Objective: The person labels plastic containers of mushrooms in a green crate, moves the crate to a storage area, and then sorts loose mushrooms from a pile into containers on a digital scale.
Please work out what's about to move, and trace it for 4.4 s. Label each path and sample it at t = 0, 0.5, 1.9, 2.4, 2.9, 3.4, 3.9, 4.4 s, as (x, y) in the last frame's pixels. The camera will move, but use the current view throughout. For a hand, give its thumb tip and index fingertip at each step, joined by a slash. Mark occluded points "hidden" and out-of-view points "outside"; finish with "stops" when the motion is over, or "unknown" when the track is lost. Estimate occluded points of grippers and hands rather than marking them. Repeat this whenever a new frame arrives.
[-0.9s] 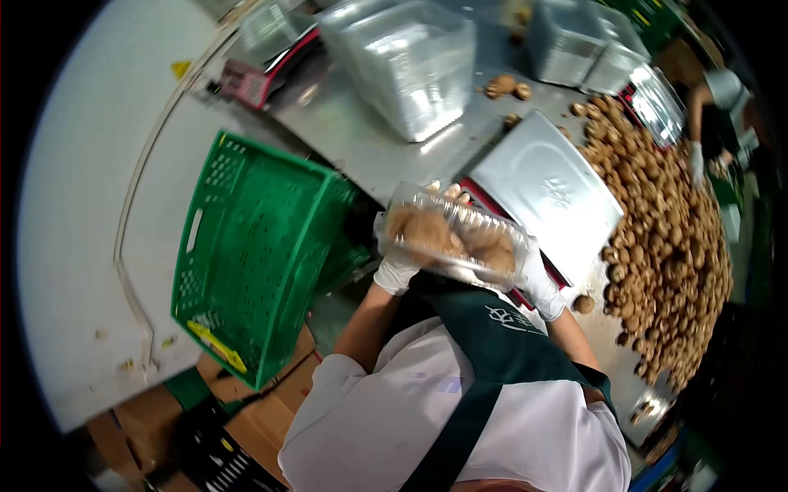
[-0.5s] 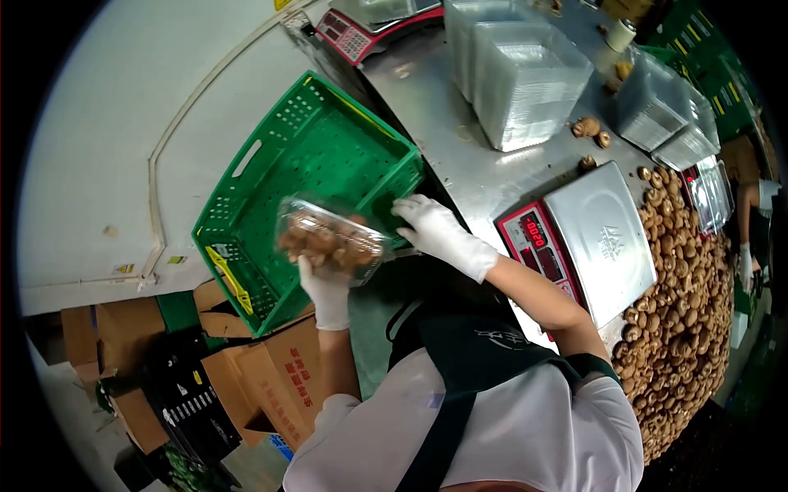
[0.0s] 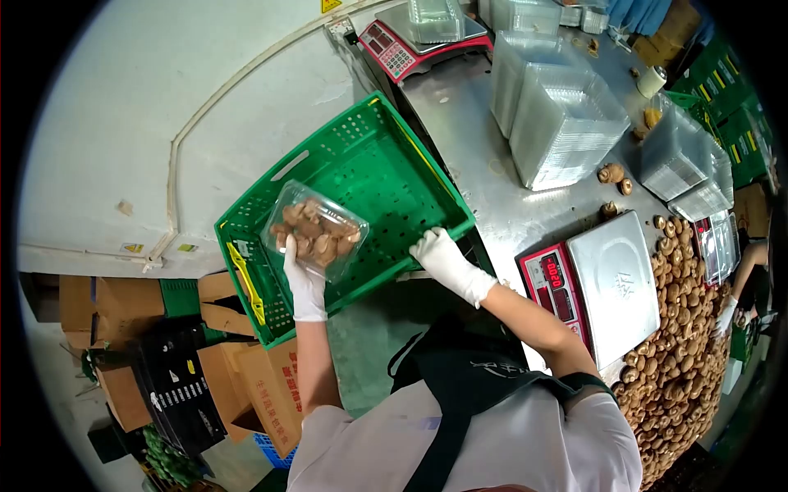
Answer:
clear container filled with mushrooms: (315, 230) (391, 165) (425, 194) stops
green plastic crate: (342, 215) (515, 283) stops
empty clear clamshell container: hidden hidden (597, 60) (610, 264) stops
left hand: (291, 237)/(299, 224) (374, 163)/(370, 168) (591, 91)/(585, 80) (594, 302)/(601, 297) (598, 405)/(608, 401) (591, 396)/(598, 391) (593, 400)/(616, 381) (602, 411)/(624, 405)
right hand: (423, 253)/(423, 253) (508, 314)/(510, 297) (600, 404)/(604, 402) (638, 398)/(647, 401) (624, 413)/(632, 412) (633, 399)/(632, 399) (564, 487)/outside (616, 413)/(621, 419)

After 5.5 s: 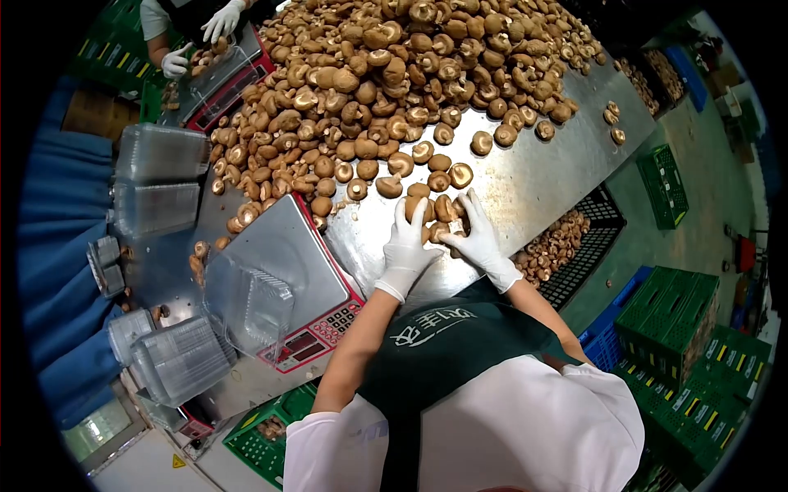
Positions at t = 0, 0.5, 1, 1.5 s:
handful of brown mushrooms: (435, 215) (431, 206) (428, 214) (303, 273)
left hand: (440, 254)/(422, 200) (436, 233)/(414, 188) (435, 237)/(409, 192) (326, 299)/(257, 272)
right hand: (438, 240)/(463, 194) (443, 230)/(448, 181) (437, 241)/(436, 187) (335, 294)/(293, 227)

